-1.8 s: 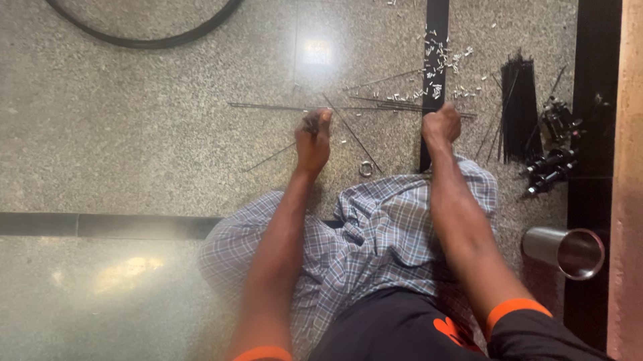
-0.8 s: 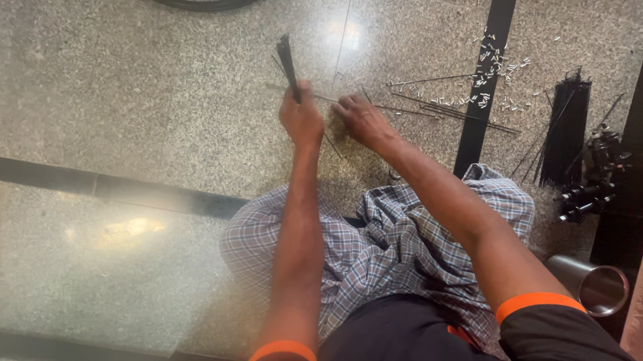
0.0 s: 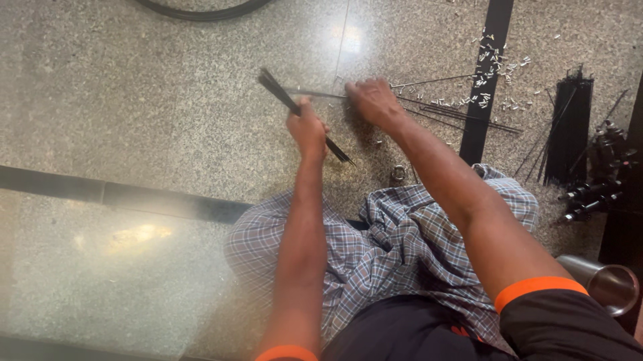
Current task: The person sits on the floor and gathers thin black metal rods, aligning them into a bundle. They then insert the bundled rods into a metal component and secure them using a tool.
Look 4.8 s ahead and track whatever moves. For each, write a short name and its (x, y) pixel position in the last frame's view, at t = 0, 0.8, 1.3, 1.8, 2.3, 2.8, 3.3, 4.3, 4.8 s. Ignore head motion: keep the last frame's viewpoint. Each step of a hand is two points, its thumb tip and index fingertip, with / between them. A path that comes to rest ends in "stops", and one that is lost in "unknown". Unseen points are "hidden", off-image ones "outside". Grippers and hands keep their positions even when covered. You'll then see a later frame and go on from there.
bundle of thin black metal rods: (305, 116) (327, 118) (333, 126) (334, 127) (335, 126) (333, 129) (336, 125) (352, 120) (346, 111)
small bunch of thin black rods: (459, 115) (459, 115) (447, 101) (440, 92) (440, 91) (449, 43) (496, 82) (365, 84) hidden
single thin black rod: (332, 95) (316, 102) hidden hidden hidden hidden hidden hidden hidden
left hand: (306, 102)/(314, 100) (332, 105)/(336, 109) (340, 114)/(340, 113) (341, 114)/(343, 113) (341, 116)/(344, 114) (338, 112)/(340, 110) (343, 113)/(344, 110) (367, 119)/(368, 114) (356, 104)/(359, 99)
right hand: (355, 91)/(360, 103) (420, 111)/(418, 89) (427, 92)/(418, 91) (420, 79)/(414, 78) (415, 83)/(410, 85) (449, 43)/(437, 38) (494, 80)/(493, 77) (361, 90)/(358, 77) (420, 94)/(419, 90)

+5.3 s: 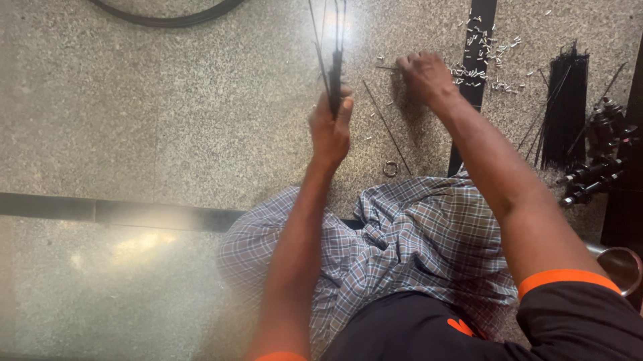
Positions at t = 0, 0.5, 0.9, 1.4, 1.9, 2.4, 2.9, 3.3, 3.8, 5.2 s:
bundle of thin black metal rods: (335, 105) (341, 108) (338, 109) (346, 114) (332, 110) (322, 110) (323, 113) (316, 109) (312, 113) (293, 105)
single thin black rod: (388, 128) (388, 128) (388, 128) (400, 119) (423, 84) (424, 87) (429, 58) hidden hidden hidden
single thin black rod: (424, 72) (424, 72) (424, 72) (424, 72) (424, 72) (426, 90) (431, 63) hidden hidden hidden
left hand: (348, 99)/(350, 97) (353, 105)/(353, 101) (346, 105)/(345, 102) (355, 109)/(353, 105) (347, 102)/(343, 115) (337, 104)/(338, 108) (341, 103)/(340, 110) (323, 96)/(331, 100) (320, 93)/(318, 92) (296, 86)/(296, 88)
right hand: (414, 71)/(406, 68) (411, 71)/(406, 73) (417, 89)/(409, 87) (398, 116)/(397, 110) (422, 82)/(420, 80) (415, 76)/(418, 91) (426, 56)/(415, 52) (346, 136)/(338, 127) (378, 123)/(377, 117) (335, 43)/(332, 43)

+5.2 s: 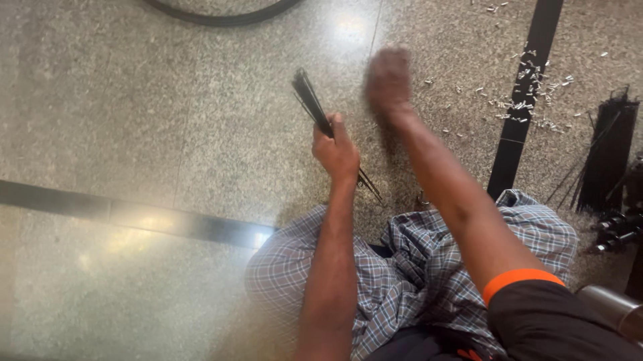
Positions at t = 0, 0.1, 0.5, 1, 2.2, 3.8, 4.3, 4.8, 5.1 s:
bundle of thin black metal rods: (331, 133) (334, 134) (338, 138) (360, 151) (366, 156) (367, 153) (368, 162) (392, 178) (394, 209)
small silver spoke nipples: (522, 92) (522, 92) (522, 92) (522, 92) (522, 92) (522, 92) (528, 93) (528, 143) (528, 143)
left hand: (337, 116)/(336, 116) (339, 115)/(337, 117) (344, 123)/(343, 125) (372, 135)/(366, 136) (377, 143)/(373, 146) (377, 141)/(371, 142) (379, 147)/(376, 148) (410, 166)/(406, 168) (430, 213)/(423, 210)
right hand: (379, 70)/(375, 69) (413, 70)/(412, 68) (387, 115)/(382, 103) (453, 184)/(458, 184) (382, 118)/(393, 87) unknown

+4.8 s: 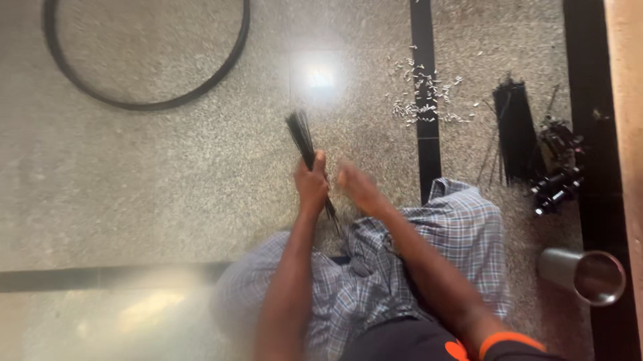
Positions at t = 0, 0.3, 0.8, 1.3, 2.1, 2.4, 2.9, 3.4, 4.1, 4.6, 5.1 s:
bundle of thin black metal rods: (312, 167) (316, 189) (334, 211) (348, 214) (335, 177) (324, 164) (325, 153) (317, 147) (303, 155) (315, 159) (325, 164)
left hand: (321, 154)/(323, 157) (333, 180)/(332, 181) (358, 214)/(351, 208) (370, 216)/(366, 213) (349, 175)/(343, 171) (337, 155)/(328, 149) (336, 144)/(330, 137) (324, 144)/(319, 132) (308, 146)/(309, 145) (319, 152)/(322, 152) (329, 160)/(334, 154)
right hand: (342, 182)/(340, 174) (327, 225)/(325, 217) (326, 227)/(325, 218) (340, 215)/(339, 204) (321, 181)/(318, 177) (319, 172)/(318, 164) (317, 166)/(319, 167) (317, 172)/(314, 168) (315, 171)/(310, 180) (334, 150)/(335, 155) (329, 144)/(329, 147)

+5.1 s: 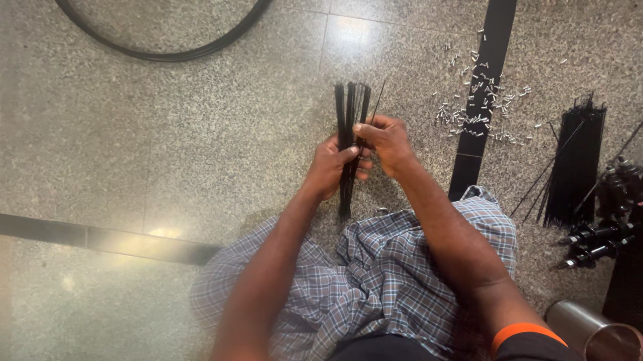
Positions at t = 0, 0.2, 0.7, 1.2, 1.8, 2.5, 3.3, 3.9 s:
bundle of thin black metal rods: (349, 148) (345, 149) (344, 146) (343, 144) (334, 142) (324, 143) (341, 143) (338, 144)
left hand: (355, 145)/(362, 138) (354, 145)/(357, 137) (351, 143)/(355, 134) (352, 143)/(352, 134) (342, 141)/(340, 133) (332, 138)/(328, 134) (348, 142)/(348, 133) (345, 143)/(345, 135)
right hand: (359, 126)/(358, 129) (357, 125)/(357, 129) (356, 126)/(358, 127) (357, 125)/(360, 127) (371, 117)/(364, 111) (362, 130)/(361, 108) (351, 128)/(348, 133) (352, 128)/(350, 131)

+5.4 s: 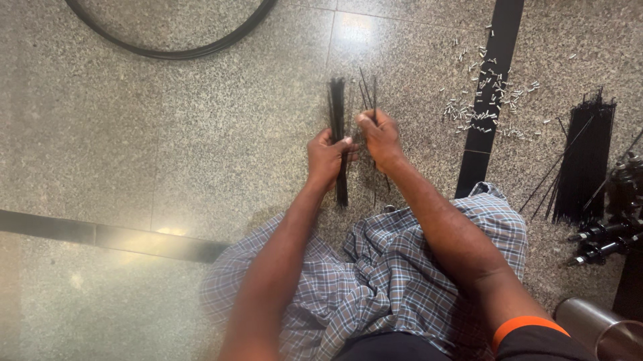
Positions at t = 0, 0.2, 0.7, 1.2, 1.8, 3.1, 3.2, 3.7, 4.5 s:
right hand: (361, 115)/(360, 122) (375, 115)/(375, 122) (397, 105)/(388, 101) (370, 128)/(362, 138) (372, 144)/(386, 130) (357, 124)/(359, 123) (358, 122)/(361, 121) (359, 120)/(356, 119) (393, 101)/(389, 103)

